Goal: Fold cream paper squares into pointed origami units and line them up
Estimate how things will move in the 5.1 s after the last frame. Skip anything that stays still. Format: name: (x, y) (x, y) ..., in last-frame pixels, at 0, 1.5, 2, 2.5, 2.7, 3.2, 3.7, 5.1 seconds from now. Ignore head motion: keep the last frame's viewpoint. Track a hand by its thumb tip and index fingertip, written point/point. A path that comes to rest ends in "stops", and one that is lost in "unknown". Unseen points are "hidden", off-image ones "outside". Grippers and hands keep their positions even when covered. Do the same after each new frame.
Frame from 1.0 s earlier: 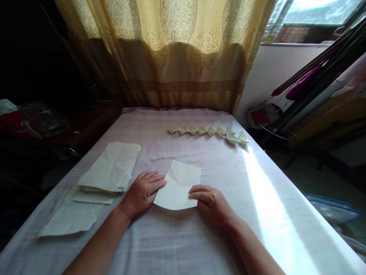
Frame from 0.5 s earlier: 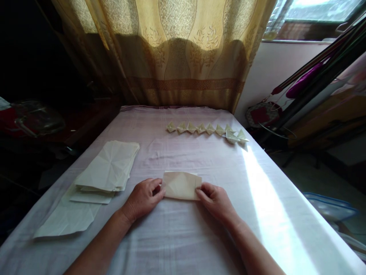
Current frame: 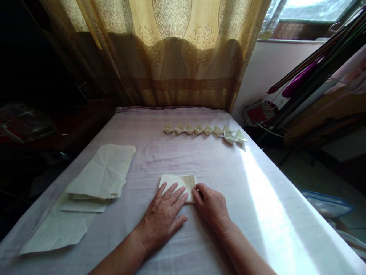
cream paper sheet: (178, 187) (179, 187) (180, 186) (177, 189) (179, 192) (179, 195) (179, 197) (175, 189)
left hand: (184, 217)/(189, 197) (183, 214)/(187, 194) (180, 203)/(185, 195) (175, 198)/(177, 201) (180, 204)/(180, 207) (181, 202)/(184, 201) (174, 186)/(174, 181) (164, 178)/(162, 183)
right hand: (195, 190)/(195, 195) (198, 204)/(193, 196) (192, 200)/(190, 204) (202, 199)/(192, 187) (203, 189)/(198, 185) (196, 192)/(195, 188) (195, 191)/(195, 189) (191, 175)/(190, 178)

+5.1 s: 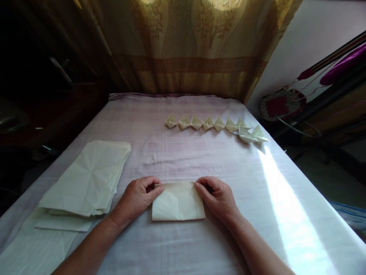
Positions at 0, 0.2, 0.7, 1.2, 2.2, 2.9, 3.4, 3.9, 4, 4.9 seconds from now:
left hand: (164, 187)/(161, 192) (163, 188)/(162, 188) (163, 188)/(161, 188) (161, 188)/(162, 184) (168, 196)/(166, 191) (165, 216)/(167, 193) (158, 215)/(167, 190) (159, 209)/(168, 192) (159, 212)/(168, 192) (159, 212)/(168, 191)
right hand: (199, 184)/(196, 186) (198, 184)/(197, 187) (199, 184)/(196, 188) (197, 184)/(196, 189) (196, 184)/(195, 186) (196, 185)/(195, 187) (196, 185)/(195, 187) (196, 184)/(195, 185) (196, 185)/(195, 186) (181, 211)/(186, 215)

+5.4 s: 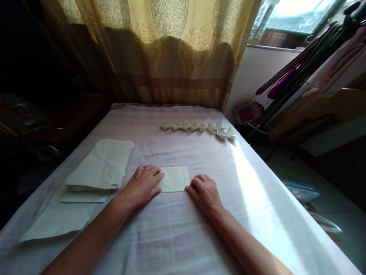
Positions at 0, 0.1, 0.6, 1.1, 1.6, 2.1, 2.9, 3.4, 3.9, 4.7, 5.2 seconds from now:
left hand: (160, 188)/(165, 177) (169, 193)/(175, 184) (174, 214)/(177, 189) (161, 215)/(165, 190) (158, 209)/(160, 191) (178, 190)/(176, 170) (158, 185)/(156, 168) (175, 188)/(177, 186) (163, 187)/(171, 188) (167, 188)/(169, 178) (174, 194)/(178, 184)
right hand: (188, 186)/(192, 189) (187, 186)/(191, 189) (187, 186)/(191, 189) (168, 206)/(165, 185) (189, 206)/(185, 183) (187, 199)/(183, 179) (182, 196)/(180, 173) (182, 185)/(181, 187) (201, 175)/(193, 169) (188, 183)/(189, 186) (187, 181)/(189, 186)

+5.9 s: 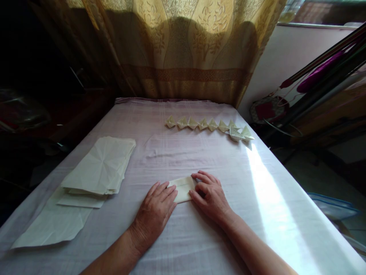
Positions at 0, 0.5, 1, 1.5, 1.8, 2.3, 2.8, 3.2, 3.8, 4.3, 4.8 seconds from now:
left hand: (174, 202)/(179, 192) (174, 202)/(181, 193) (174, 204)/(181, 193) (174, 203)/(182, 193) (175, 199)/(181, 193) (176, 199)/(179, 192) (170, 202)/(178, 194) (170, 201)/(176, 185) (167, 196)/(175, 189) (168, 191)/(175, 183) (165, 178)/(172, 173)
right hand: (192, 190)/(195, 196) (192, 190)/(195, 196) (192, 190)/(195, 196) (192, 190)/(195, 196) (192, 189)/(196, 192) (182, 198)/(187, 193) (197, 194)/(199, 189) (177, 199)/(184, 172) (198, 193)/(203, 173) unknown

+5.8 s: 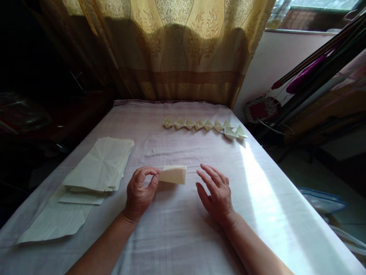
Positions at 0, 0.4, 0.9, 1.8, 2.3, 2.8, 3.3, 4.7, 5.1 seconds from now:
left hand: (155, 176)/(156, 176) (173, 190)/(178, 189) (179, 196)/(181, 196) (168, 202)/(173, 195) (166, 199)/(173, 194) (167, 200)/(176, 193) (167, 200)/(176, 193) (172, 201)/(178, 191) (171, 201)/(177, 193)
right hand: (201, 184)/(195, 173) (192, 193)/(182, 183) (188, 193)/(181, 191) (186, 190)/(185, 193) (184, 183)/(185, 186) (183, 182)/(185, 186) (183, 181)/(185, 186) (184, 182)/(186, 181) (183, 182)/(185, 184)

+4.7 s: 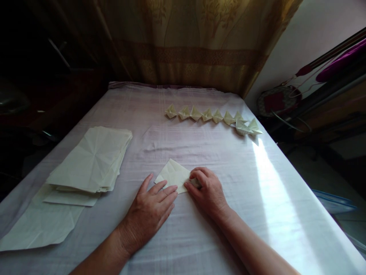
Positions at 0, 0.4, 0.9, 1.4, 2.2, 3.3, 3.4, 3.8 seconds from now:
cream paper sheet: (173, 176) (173, 177) (173, 176) (174, 177) (176, 179) (178, 186) (178, 187) (177, 190)
left hand: (175, 204)/(182, 194) (174, 203)/(181, 195) (174, 203)/(182, 195) (175, 204)/(182, 195) (167, 204)/(176, 198) (154, 194)/(172, 179) (155, 195)/(174, 183) (170, 209)/(170, 207)
right hand: (188, 181)/(190, 180) (188, 181)/(190, 184) (185, 185)/(189, 183) (185, 187)/(189, 183) (200, 181)/(203, 180) (190, 197)/(188, 191) (189, 198)/(188, 190) (182, 209)/(182, 200)

